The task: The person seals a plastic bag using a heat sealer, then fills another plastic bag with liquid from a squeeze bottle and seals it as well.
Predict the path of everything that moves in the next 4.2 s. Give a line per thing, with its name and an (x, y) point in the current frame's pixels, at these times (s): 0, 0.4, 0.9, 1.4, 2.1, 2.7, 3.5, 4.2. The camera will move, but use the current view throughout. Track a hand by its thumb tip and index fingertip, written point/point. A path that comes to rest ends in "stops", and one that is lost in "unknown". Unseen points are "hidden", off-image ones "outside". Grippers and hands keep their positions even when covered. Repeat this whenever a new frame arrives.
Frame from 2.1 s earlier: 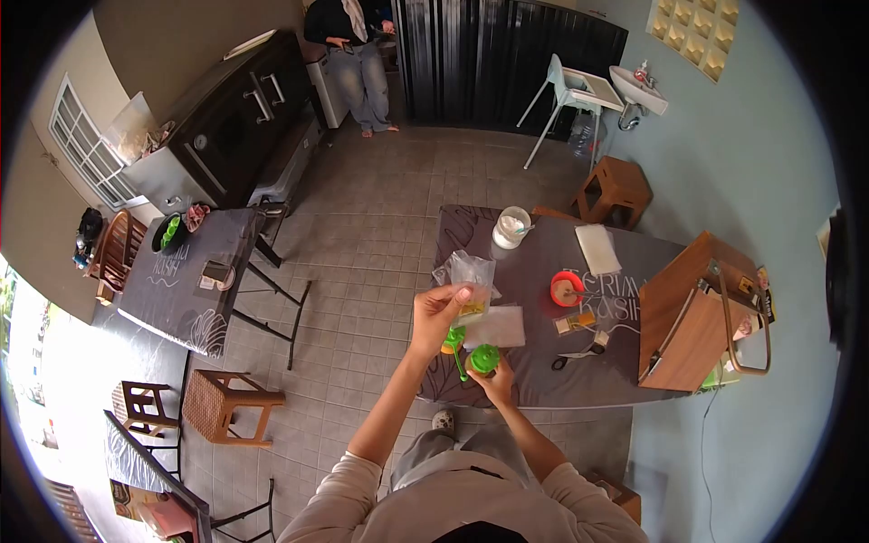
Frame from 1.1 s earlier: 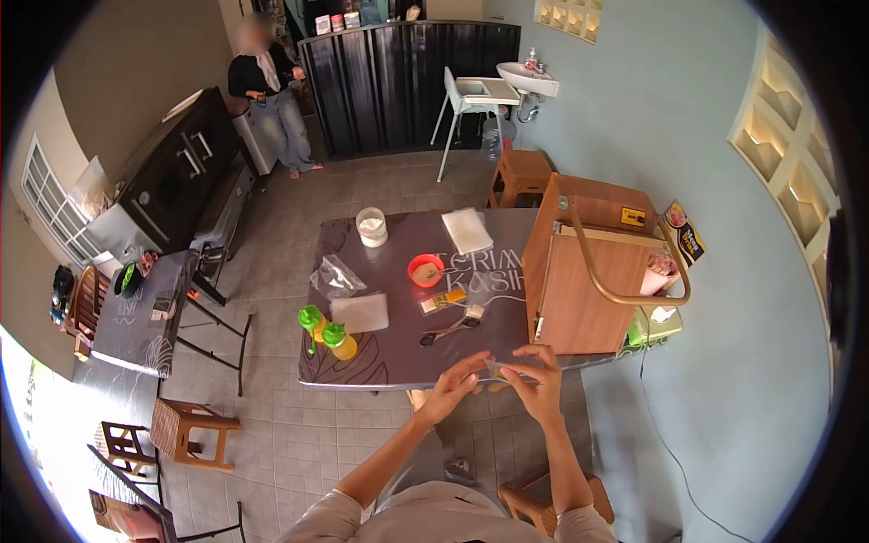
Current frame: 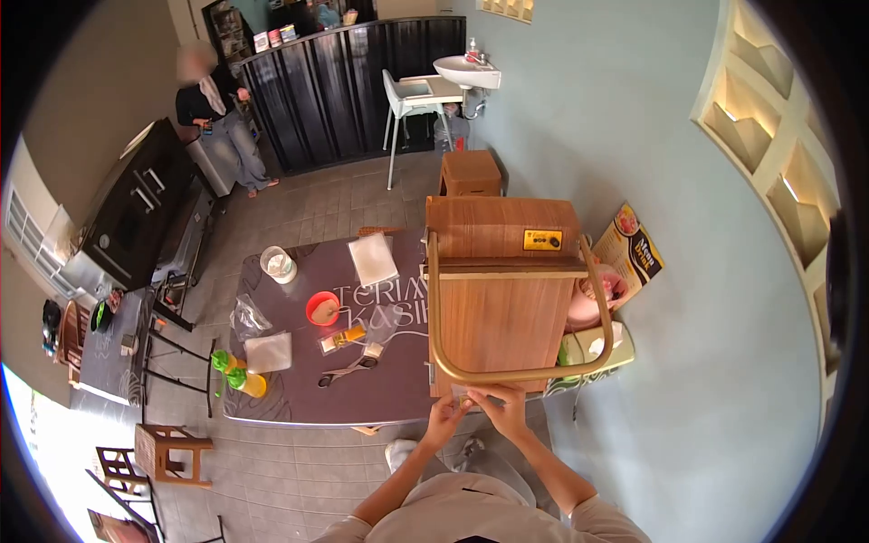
small clear plastic sachet bag: (462, 396) (479, 392) (467, 332) (468, 307) (466, 298) stops
gold lever handle of wooden heat sealer: (527, 373) (527, 373) (536, 309) (535, 277) (530, 377) stops
left hand: (468, 403)/(471, 396) (466, 392)/(472, 388) (457, 331)/(462, 327) (459, 303)/(462, 302) stops
right hand: (471, 394)/(471, 387) (484, 379)/(482, 366) (566, 309)/(532, 292) (568, 265)/(531, 264) (523, 375)/(508, 370) (563, 445)/(543, 445) (475, 253)/(478, 250) (474, 242)/(477, 239)

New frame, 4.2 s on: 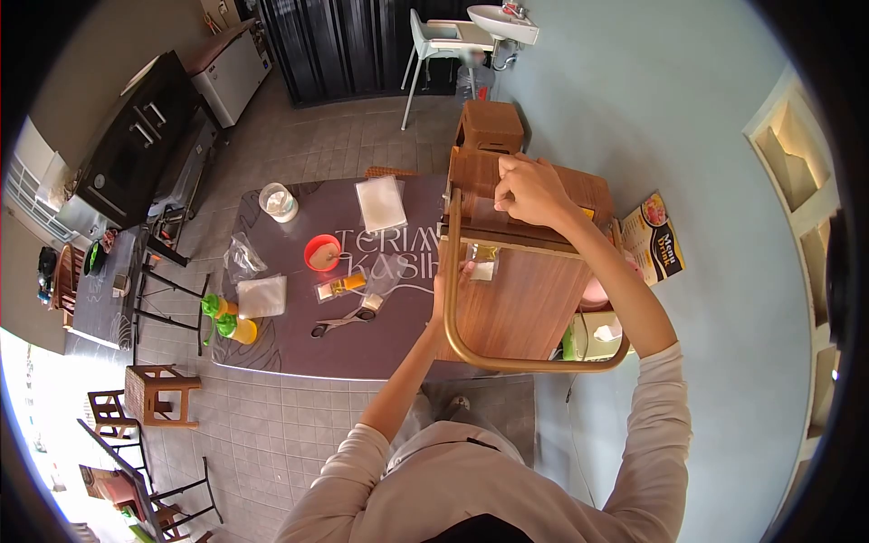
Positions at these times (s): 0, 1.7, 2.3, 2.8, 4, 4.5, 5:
right hand: (503, 208)/(507, 205) (505, 207)/(509, 198) (508, 380)/(528, 358) (518, 371)/(534, 366) (523, 376)/(527, 373) stops

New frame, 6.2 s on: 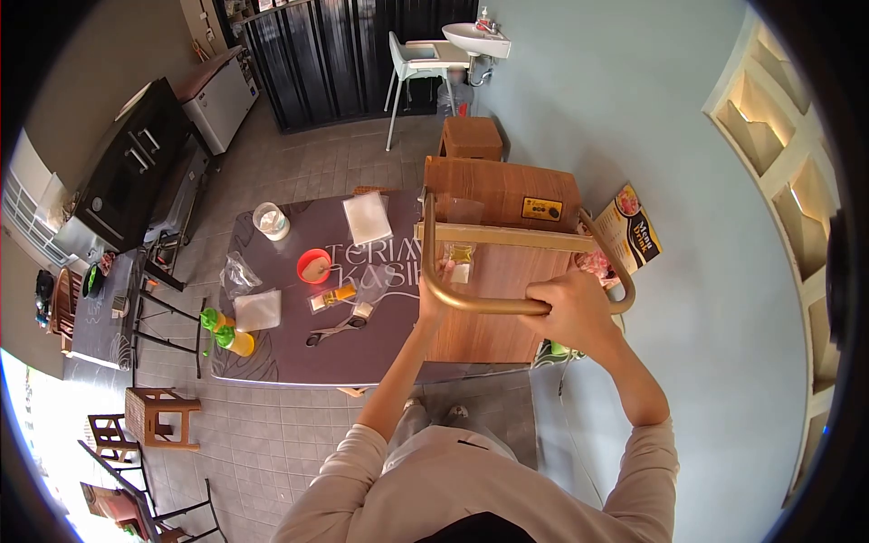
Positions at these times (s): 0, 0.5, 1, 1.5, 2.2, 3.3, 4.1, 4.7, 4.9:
gold lever handle of wooden heat sealer: (530, 307) (526, 330) (522, 335) (520, 339) (517, 341) (516, 341) stops
right hand: (524, 311)/(542, 310) (516, 334)/(529, 333) (509, 340)/(523, 337) (506, 345)/(519, 340) (503, 345)/(515, 341) (505, 347)/(517, 341) (502, 350)/(513, 350) stops

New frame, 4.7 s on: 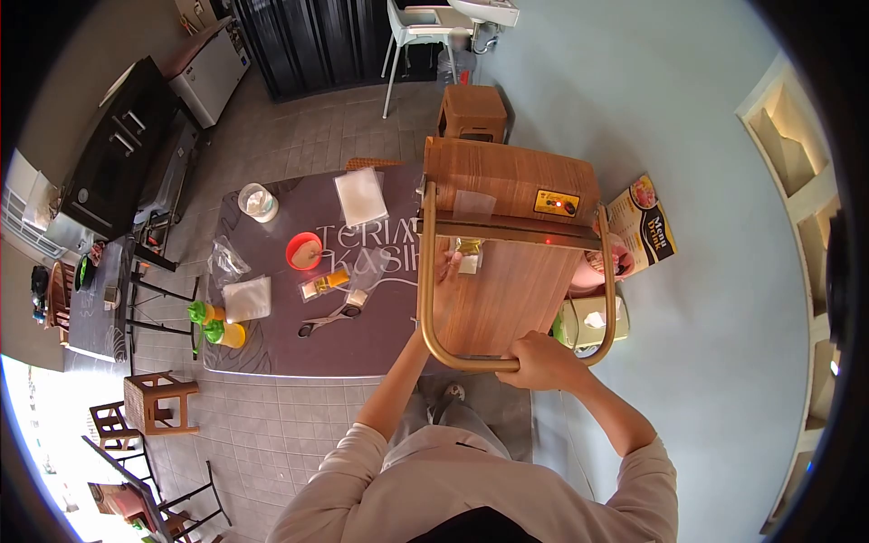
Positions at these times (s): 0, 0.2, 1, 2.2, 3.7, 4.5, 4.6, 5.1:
small clear plastic sachet bag: (470, 247) (470, 247) (470, 248) (426, 311) (241, 367) (216, 342) (207, 349) (167, 358)
gold lever handle of wooden heat sealer: (516, 365) (517, 364) (517, 364) (537, 365) (392, 395) stops
left hand: (458, 253)/(462, 254) (459, 255)/(463, 256) (459, 255)/(462, 255) (423, 319)/(425, 317) (240, 367)/(243, 362) (226, 353)/(222, 344) (215, 357)/(212, 349) (163, 361)/(164, 355)
right hand: (505, 371)/(515, 369) (505, 371)/(516, 369) (507, 370)/(514, 363) (531, 346)/(547, 350) (242, 377)/(246, 368) (215, 343)/(211, 342) (208, 352)/(206, 350) (167, 318)/(163, 307)

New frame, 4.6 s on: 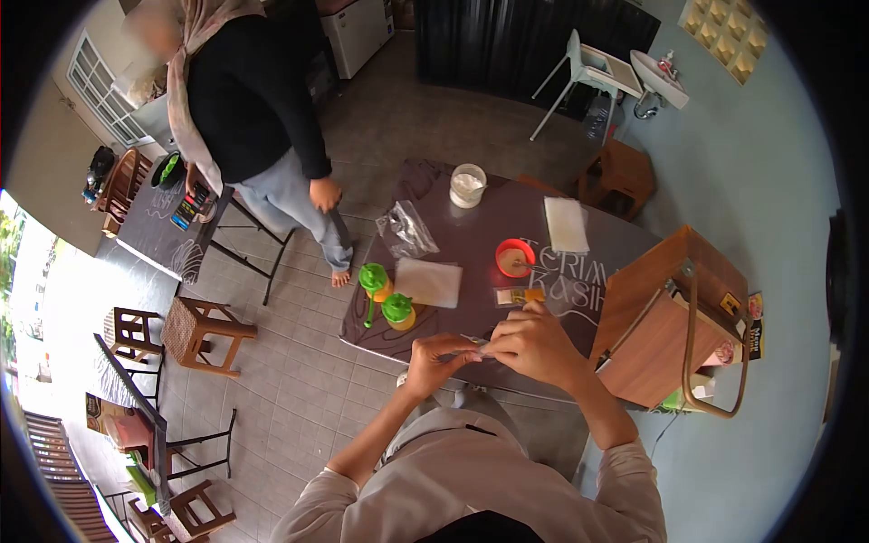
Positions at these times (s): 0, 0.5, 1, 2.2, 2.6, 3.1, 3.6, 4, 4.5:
small clear plastic sachet bag: (478, 348) (356, 332) (265, 257) (352, 234) (364, 232) (378, 229) (387, 229) stops
green-capped squeeze bottle of orange sauce: (376, 282) (376, 282) (370, 282) (414, 209) (416, 162) (430, 143) (439, 143) stops
left hand: (475, 356)/(475, 346) (348, 333)/(349, 325) (256, 258)/(258, 251) (356, 241)/(355, 230) (367, 213)/(382, 215) (379, 197)/(397, 206) (389, 196)/(405, 208) stops
right hand: (494, 354)/(491, 351) (385, 282)/(379, 266) (374, 297)/(361, 275) (434, 215)/(413, 183) (437, 157)/(400, 147) (455, 143)/(407, 133) (462, 142)/(418, 132) (462, 136)/(423, 131) (453, 136)/(427, 134)

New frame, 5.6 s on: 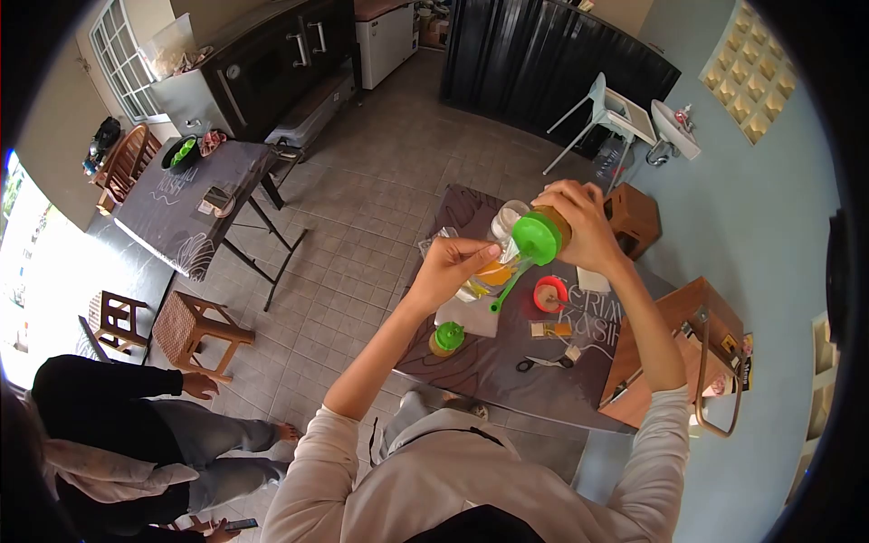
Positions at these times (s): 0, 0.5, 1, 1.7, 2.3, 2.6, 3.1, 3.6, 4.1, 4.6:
small clear plastic sachet bag: (487, 276) (414, 230) (393, 218) (433, 260) (447, 274) (450, 272) (444, 262) (378, 236) (417, 240) (621, 340)
green-capped squeeze bottle of orange sauce: (543, 232) (462, 265) (444, 271) (500, 235) (515, 232) (517, 229) (502, 229) (433, 279) (429, 304) (429, 304)
left hand: (496, 250)/(504, 254) (399, 220)/(414, 209) (372, 201)/(388, 195) (428, 256)/(436, 246) (442, 266)/(451, 255) (444, 264)/(454, 253) (433, 253)/(443, 242) (364, 228)/(377, 222) (401, 229)/(417, 224) (614, 326)/(623, 320)
right hand: (547, 240)/(540, 208) (452, 282)/(459, 256) (437, 293)/(439, 269) (509, 247)/(501, 211) (538, 233)/(512, 205) (541, 231)/(512, 202) (513, 249)/(503, 205) (426, 296)/(432, 268) (440, 316)/(437, 286) (640, 348)/(644, 340)

